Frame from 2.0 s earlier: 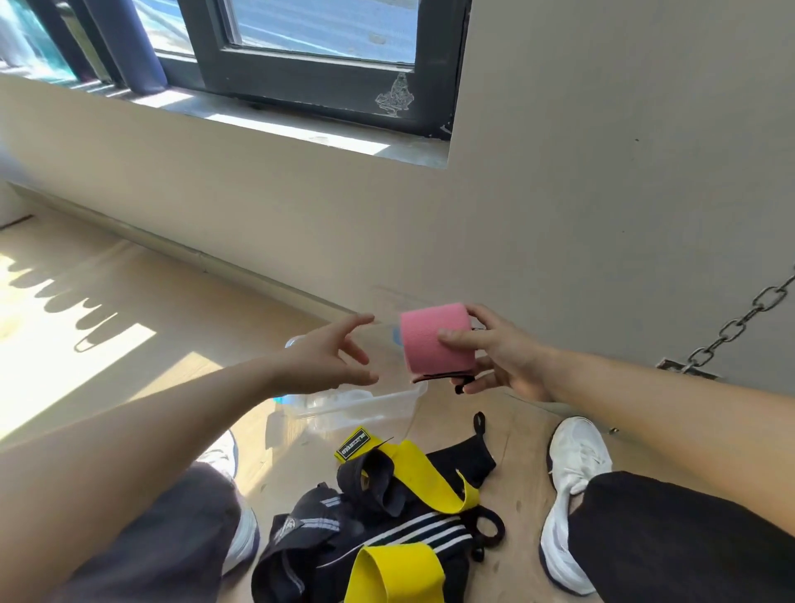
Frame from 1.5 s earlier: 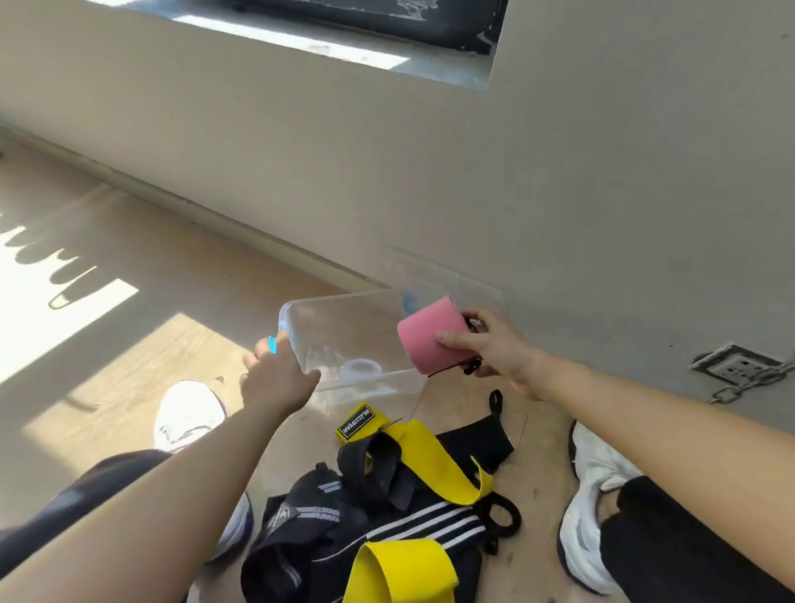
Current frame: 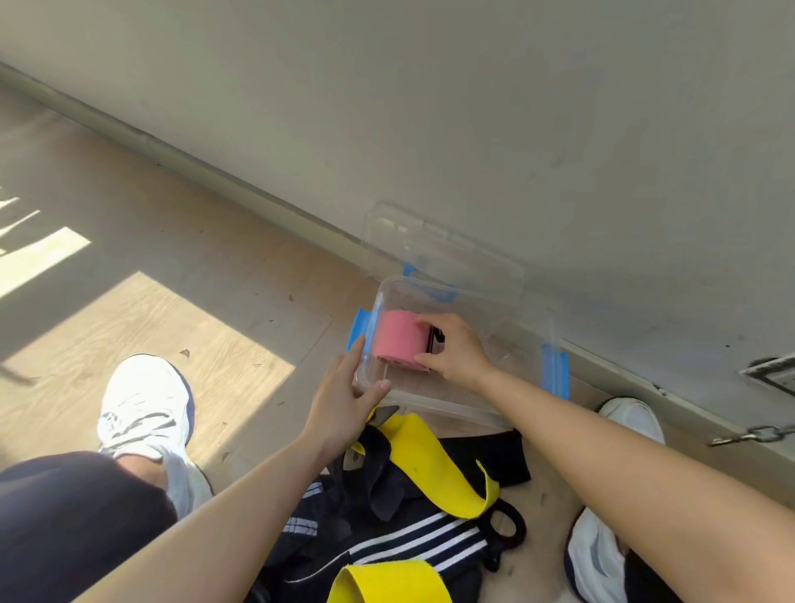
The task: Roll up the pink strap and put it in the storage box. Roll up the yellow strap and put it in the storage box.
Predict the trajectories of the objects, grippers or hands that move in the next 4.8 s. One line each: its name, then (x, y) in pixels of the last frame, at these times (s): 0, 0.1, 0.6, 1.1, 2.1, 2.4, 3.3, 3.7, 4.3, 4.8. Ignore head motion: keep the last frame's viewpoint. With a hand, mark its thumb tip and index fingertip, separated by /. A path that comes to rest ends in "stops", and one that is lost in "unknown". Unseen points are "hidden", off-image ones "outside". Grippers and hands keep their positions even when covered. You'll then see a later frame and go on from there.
clear storage box with blue latches: (460, 354) (459, 352) (458, 359) (477, 384) stops
yellow strap with black tab: (429, 463) (429, 463) (429, 463) (429, 463) (418, 442) (431, 454) (444, 485) (454, 510) (534, 554) (528, 553)
yellow strap with black tab: (390, 584) (390, 584) (390, 584) (390, 584) (390, 584) (390, 584) (390, 584) (390, 584) outside outside
left hand: (388, 378)/(363, 332) (388, 377)/(362, 332) (389, 373)/(361, 328) (374, 492)/(386, 443) (397, 456)/(402, 404) (400, 460)/(404, 427) (420, 437)/(407, 430) (456, 364)/(433, 371) outside/(460, 600) (406, 586)/(404, 558)
right hand: (414, 360)/(417, 320) (412, 368)/(408, 330) (428, 368)/(420, 326) (459, 546)/(444, 481) (452, 473)/(442, 471) (465, 487)/(456, 486) (442, 457)/(441, 446) (434, 401)/(424, 391) (519, 480)/(510, 468) (500, 455)/(491, 449)

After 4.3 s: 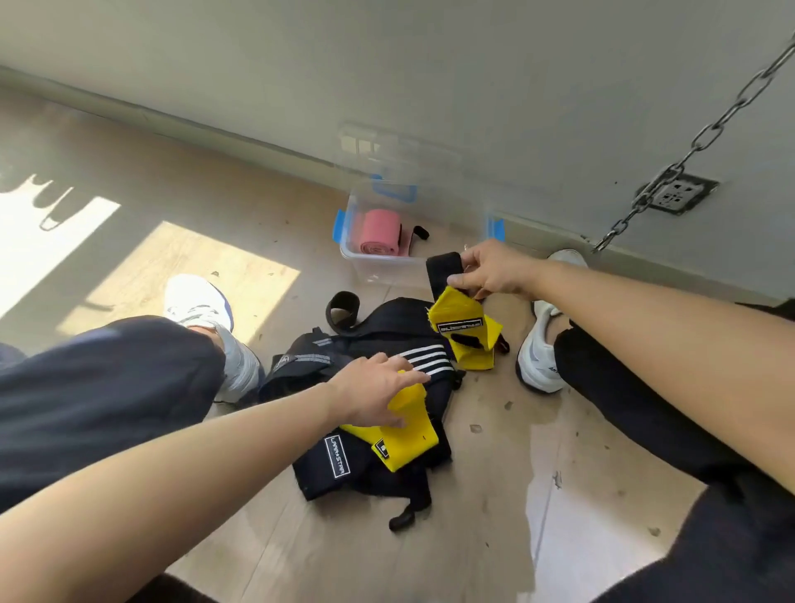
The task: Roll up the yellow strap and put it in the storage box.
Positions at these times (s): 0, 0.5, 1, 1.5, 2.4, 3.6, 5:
yellow strap with black tab: (465, 327) (453, 317) (453, 318) (441, 315) (512, 335) (564, 306) (550, 311)
yellow strap with black tab: (397, 426) (369, 386) (342, 308) (386, 322) (482, 365) (496, 327) (511, 342)
black strap with white stripes: (422, 361) (422, 361) (305, 347) (335, 344) (416, 355) (373, 348) (382, 328)
left hand: (405, 421)/(428, 375) (382, 351)/(380, 339) (334, 257)/(337, 248) (382, 268)/(386, 239) (384, 336)/(382, 336) (359, 346)/(356, 338) (479, 336)/(476, 349)
right hand: (449, 283)/(445, 279) (430, 262)/(423, 259) (425, 263)/(416, 270) (408, 262)/(399, 266) (487, 315)/(496, 320) (536, 273)/(544, 277) (517, 283)/(523, 287)

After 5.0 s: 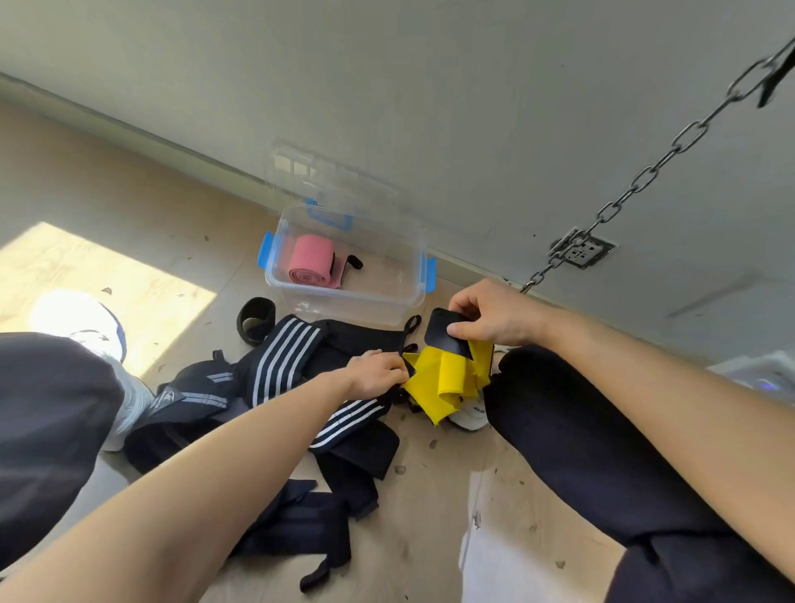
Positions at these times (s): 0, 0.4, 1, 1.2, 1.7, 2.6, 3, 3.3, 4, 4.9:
yellow strap with black tab: (476, 358) (488, 354) (475, 340) (465, 326) (444, 260) (407, 223) (366, 237) (383, 209) (372, 263) (407, 286)
yellow strap with black tab: (439, 380) (436, 366) (446, 348) (430, 337) (379, 220) (312, 179) (297, 180) (316, 142) (279, 58) (330, 255)
black strap with white stripes: (304, 373) (307, 376) (286, 396) stops
left hand: (408, 375)/(404, 388) (391, 354)/(398, 355) (338, 325)/(333, 309) (368, 319)/(368, 299) (388, 182)/(393, 188) (267, 62)/(286, 70) (255, 95)/(230, 107) (308, 117)/(319, 135) (240, 25)/(247, 51) (279, 156)/(271, 242)
right hand: (446, 328)/(452, 332) (461, 337)/(468, 341) (456, 318)/(466, 320) (451, 300)/(461, 306) (462, 147)/(451, 138) (406, 137)/(379, 146) (398, 96)/(362, 97) (427, 64)/(391, 59) (334, 183)/(304, 171) (409, 172)/(371, 164)

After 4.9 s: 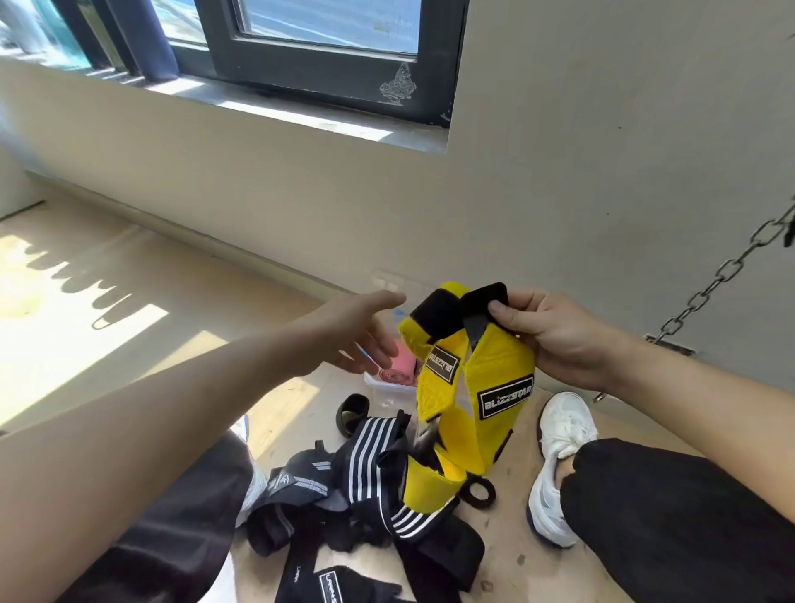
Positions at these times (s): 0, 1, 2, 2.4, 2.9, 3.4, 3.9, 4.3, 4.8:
yellow strap with black tab: (497, 392) (478, 363) (476, 362) (454, 361) (458, 323) (454, 273) (414, 249) (417, 291) (435, 302)
yellow strap with black tab: (437, 367) (423, 356) (416, 384) (413, 354) (403, 339) (426, 317) (388, 298) (353, 312) (393, 317)
left hand: (404, 300)/(392, 356) (430, 308)/(428, 290) (459, 309)/(447, 294) (444, 290)/(436, 293) (418, 234)/(426, 246) (432, 248)/(434, 251) (379, 226)/(376, 236) (371, 246)/(369, 250) (403, 268)/(417, 264)
right hand: (495, 309)/(466, 302) (482, 294)/(466, 288) (475, 287)/(487, 287) (461, 302)/(447, 269) (460, 310)/(459, 239) (490, 284)/(500, 251) (453, 338)/(449, 339) (517, 365)/(517, 366) (468, 312)/(457, 304)

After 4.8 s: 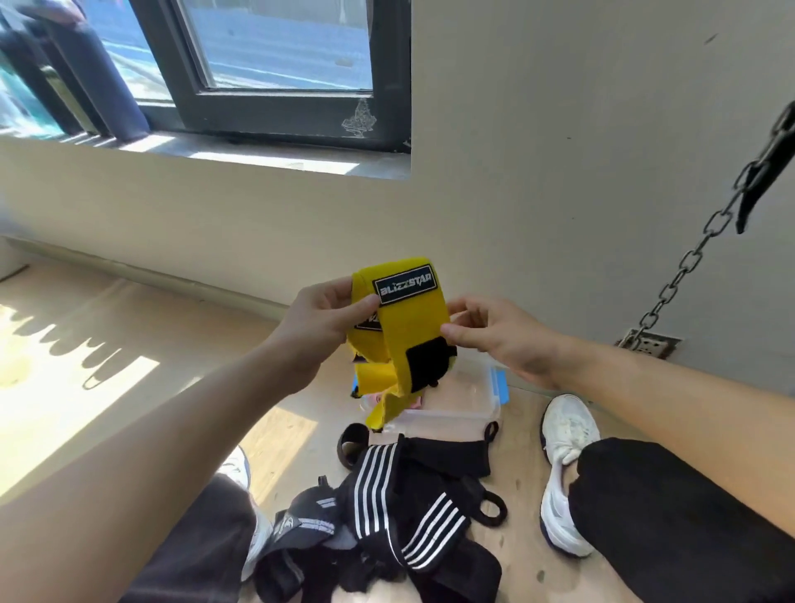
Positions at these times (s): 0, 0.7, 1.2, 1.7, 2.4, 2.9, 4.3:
yellow strap with black tab: (412, 326) (420, 354) (449, 363) (476, 366) (415, 396) (450, 341) (436, 340)
yellow strap with black tab: (373, 346) (409, 443) (432, 445) (455, 432) (443, 469) (474, 483) (505, 503)
left hand: (376, 297)/(390, 291) (401, 303)/(418, 296) (414, 314)/(427, 330) (447, 411)/(454, 341) (428, 347)/(430, 349) (401, 377)/(398, 376) (423, 224)/(410, 222)
right hand: (445, 331)/(435, 324) (442, 333)/(451, 329) (453, 306)/(444, 278) (476, 421)/(441, 325) (450, 408)/(435, 347) (484, 273)/(475, 271) (444, 226)/(435, 233)

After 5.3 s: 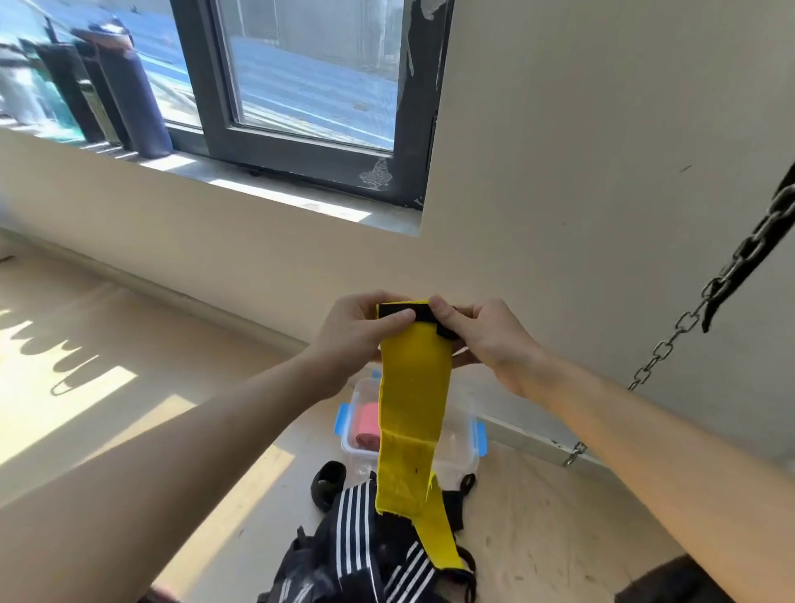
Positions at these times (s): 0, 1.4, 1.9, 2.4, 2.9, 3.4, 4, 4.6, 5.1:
yellow strap with black tab: (414, 392) (425, 388) (428, 385) (427, 380) (432, 376) (430, 379) (439, 375) (428, 367) (437, 364)
yellow strap with black tab: (437, 532) (449, 509) (449, 512) (451, 511) (453, 512) (450, 512) stops
left hand: (411, 309)/(415, 306) (427, 333)/(424, 321) (434, 316)/(432, 330) (434, 331)/(428, 313) (436, 329)/(435, 323) (431, 329)/(428, 325) (439, 329)/(442, 333) (430, 327)/(428, 304) (436, 324)/(443, 326)
right hand: (428, 301)/(424, 319) (452, 331)/(443, 328) (452, 338)/(444, 319) (454, 318)/(439, 323) (450, 324)/(442, 315) (442, 345)/(439, 316) (448, 339)/(444, 318) (454, 320)/(440, 316) (455, 328)/(448, 306)

